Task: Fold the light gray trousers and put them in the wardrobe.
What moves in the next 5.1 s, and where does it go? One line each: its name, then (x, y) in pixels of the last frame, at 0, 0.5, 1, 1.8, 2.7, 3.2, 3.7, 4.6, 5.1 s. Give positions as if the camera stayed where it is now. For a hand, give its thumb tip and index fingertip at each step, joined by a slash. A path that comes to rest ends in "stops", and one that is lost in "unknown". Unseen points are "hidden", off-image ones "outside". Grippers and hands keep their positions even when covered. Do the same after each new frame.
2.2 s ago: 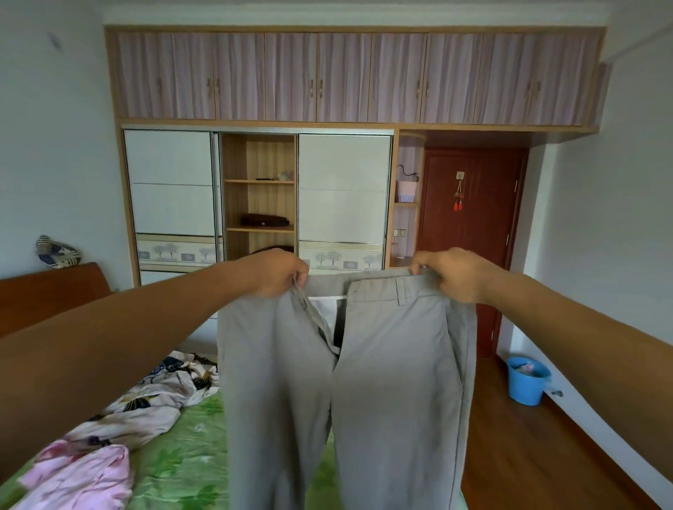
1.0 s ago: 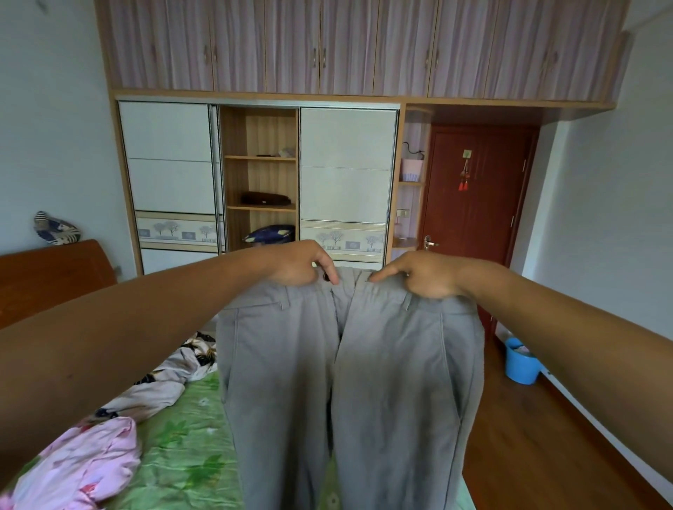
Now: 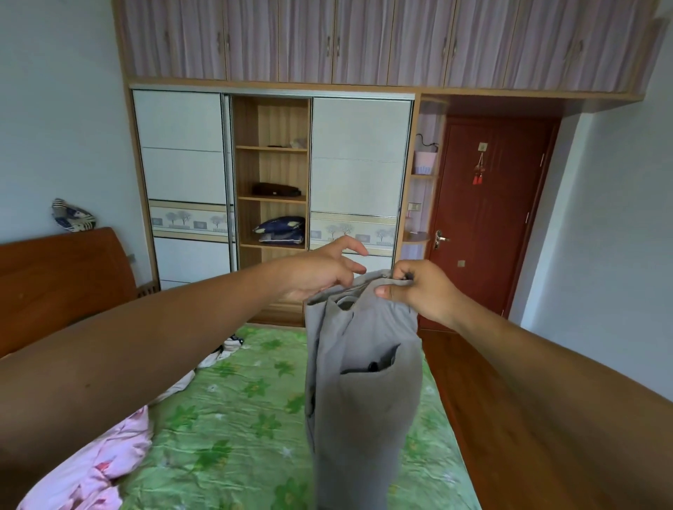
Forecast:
light gray trousers: (360, 391) (388, 389) (403, 392) (411, 388) (345, 329) (360, 343) (373, 329) (349, 311) (359, 317)
left hand: (348, 287)/(371, 260) (338, 306)/(335, 305) (346, 281)/(329, 286) (365, 310)/(349, 310) (331, 189)/(342, 177) (371, 235)/(362, 220) (394, 188)/(385, 181) (332, 165)/(329, 154) (360, 200)/(366, 175)
right hand: (374, 293)/(401, 290) (399, 274)/(430, 275) (435, 272)/(472, 280) (433, 258)/(465, 266) (409, 248)/(405, 231) (389, 229)/(385, 216) (448, 337)/(446, 344) (414, 312)/(412, 312) (416, 219)/(406, 219)

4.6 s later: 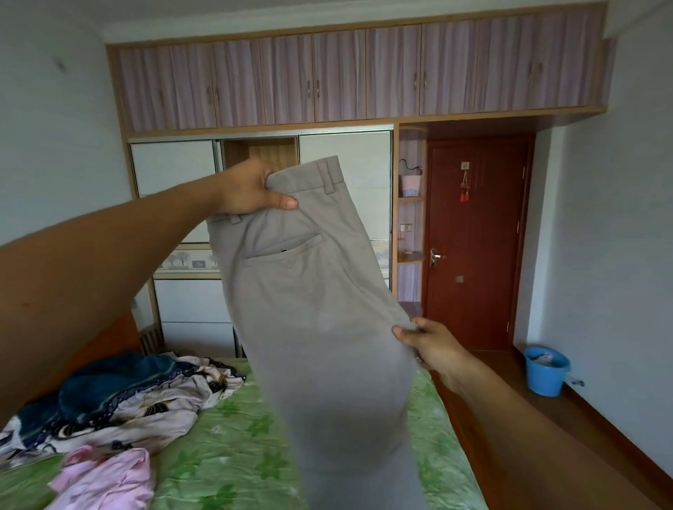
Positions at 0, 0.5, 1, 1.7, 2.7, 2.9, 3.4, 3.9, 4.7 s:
light gray trousers: (328, 336) (335, 342) (362, 350) (402, 413) outside outside outside outside outside
left hand: (299, 205)/(298, 195) (324, 235)/(331, 211) (334, 222)/(334, 199) (350, 245)/(345, 231) (407, 309)/(394, 297) (386, 394)/(376, 382) (367, 457)/(365, 458) outside outside
right hand: (392, 332)/(392, 333) (378, 246)/(371, 246) (392, 228)/(387, 215) (465, 248)/(462, 244) (516, 302)/(523, 297) (468, 384)/(489, 387) (432, 448)/(435, 453) outside outside

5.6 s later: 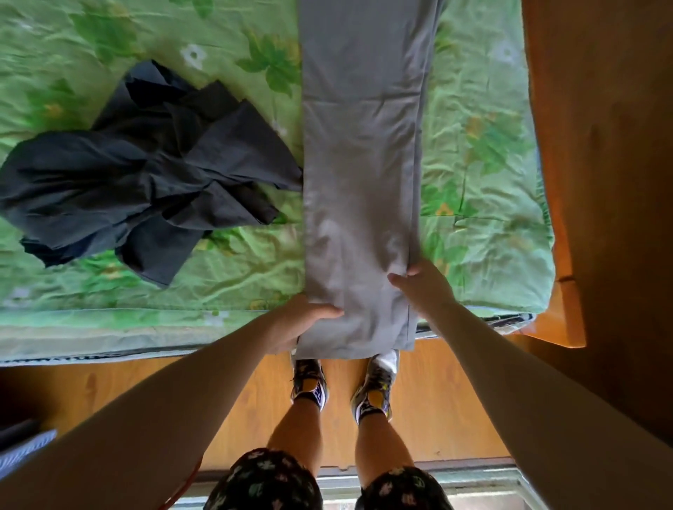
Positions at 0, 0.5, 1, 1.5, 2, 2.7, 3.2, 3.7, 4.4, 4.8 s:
light gray trousers: (360, 158) (368, 167) (397, 56) (365, 20) (366, 27) (376, 68) (377, 45) (377, 44) (380, 85) (377, 70)
left hand: (346, 313)/(343, 303) (347, 335)/(348, 331) (324, 169)/(347, 173) (327, 139)/(324, 138) (331, 159)/(315, 147) (332, 114)/(325, 107) (334, 62)/(330, 71) (338, 156)/(342, 146) (338, 109)/(321, 96) (322, 48)/(316, 13)
right hand: (388, 275)/(401, 279) (410, 310)/(413, 319) (445, 185)/(429, 185) (391, 145)/(401, 150) (397, 150)/(394, 138) (398, 104)/(396, 104) (400, 60)/(405, 75) (412, 153)/(404, 147) (417, 99)/(419, 104) (417, 41)/(416, 28)

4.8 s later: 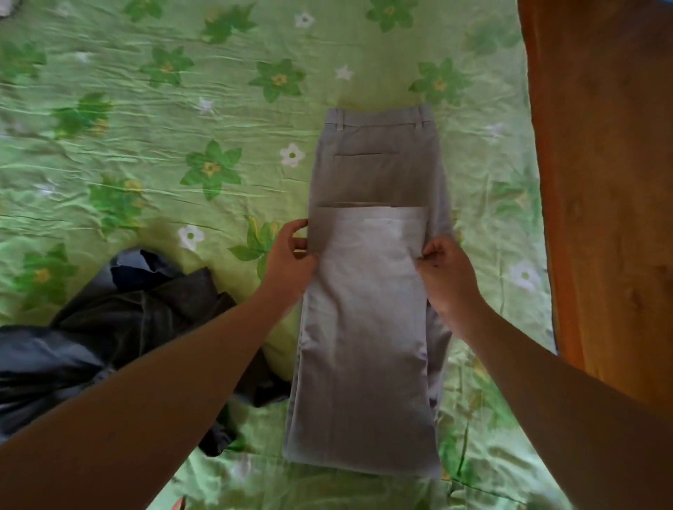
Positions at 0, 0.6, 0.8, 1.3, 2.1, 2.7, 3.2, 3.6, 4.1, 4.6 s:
light gray trousers: (371, 289) (374, 286) (374, 287) (374, 288) (375, 265) (379, 261) (376, 293) (377, 308) (378, 229) (379, 224)
left hand: (315, 257)/(313, 226) (331, 266)/(310, 246) (330, 265)/(310, 245) (326, 255)/(315, 238) (328, 148)/(309, 130) (311, 347)/(300, 294) (304, 397)/(319, 372) (311, 431)/(324, 411) (295, 186)/(306, 231) (322, 230)/(321, 203)
right hand: (420, 263)/(418, 255) (472, 278)/(467, 267) (470, 285)/(472, 272) (460, 257)/(458, 253) (398, 149)/(416, 144) (414, 366)/(419, 356) (424, 416)/(425, 364) (430, 435)/(416, 409) (437, 195)/(440, 225) (426, 250)/(420, 245)

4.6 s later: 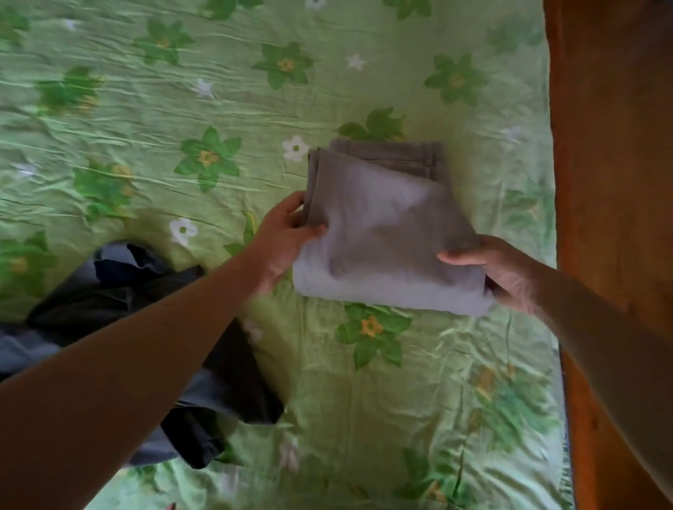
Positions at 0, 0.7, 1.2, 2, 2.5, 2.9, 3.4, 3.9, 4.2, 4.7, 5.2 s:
light gray trousers: (387, 231) (384, 262) (381, 323) (386, 292) (388, 299) (395, 287) (379, 295) (371, 303) (373, 301) (372, 302) (382, 309)
left hand: (326, 234)/(326, 205) (324, 299)/(315, 264) (311, 334)/(319, 324) (359, 317)/(357, 273) (367, 241)/(360, 194) (340, 223)/(341, 210) (309, 364)/(328, 323) (353, 318)/(345, 271) (348, 302)/(342, 268) (338, 280)/(324, 242) (329, 314)/(336, 261)
right hand: (436, 263)/(429, 255) (420, 317)/(423, 309) (426, 356)/(424, 350) (385, 337)/(397, 293) (405, 245)/(430, 209) (449, 234)/(456, 221) (433, 385)/(419, 334) (362, 320)/(384, 273) (369, 302)/(383, 271) (397, 285)/(427, 256) (425, 310)/(424, 262)

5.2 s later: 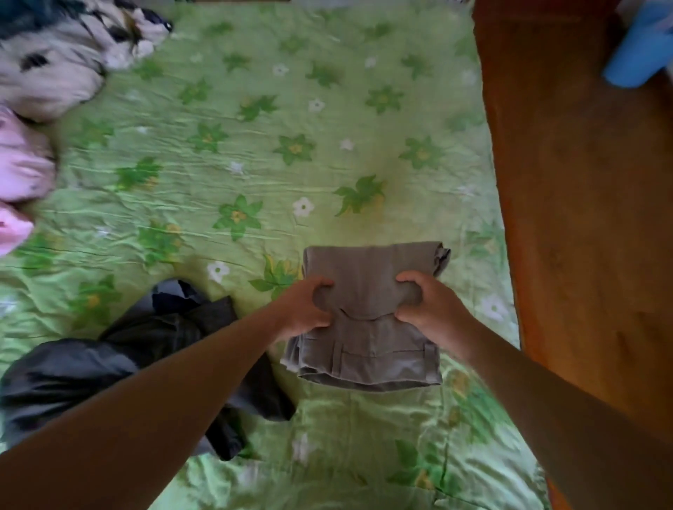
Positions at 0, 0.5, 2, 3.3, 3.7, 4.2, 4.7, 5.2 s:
light gray trousers: (368, 315) (510, 93) hidden hidden outside outside outside outside
left hand: (328, 320)/(333, 283) (377, 26)/outside unknown
right hand: (398, 313)/(396, 279) outside unknown

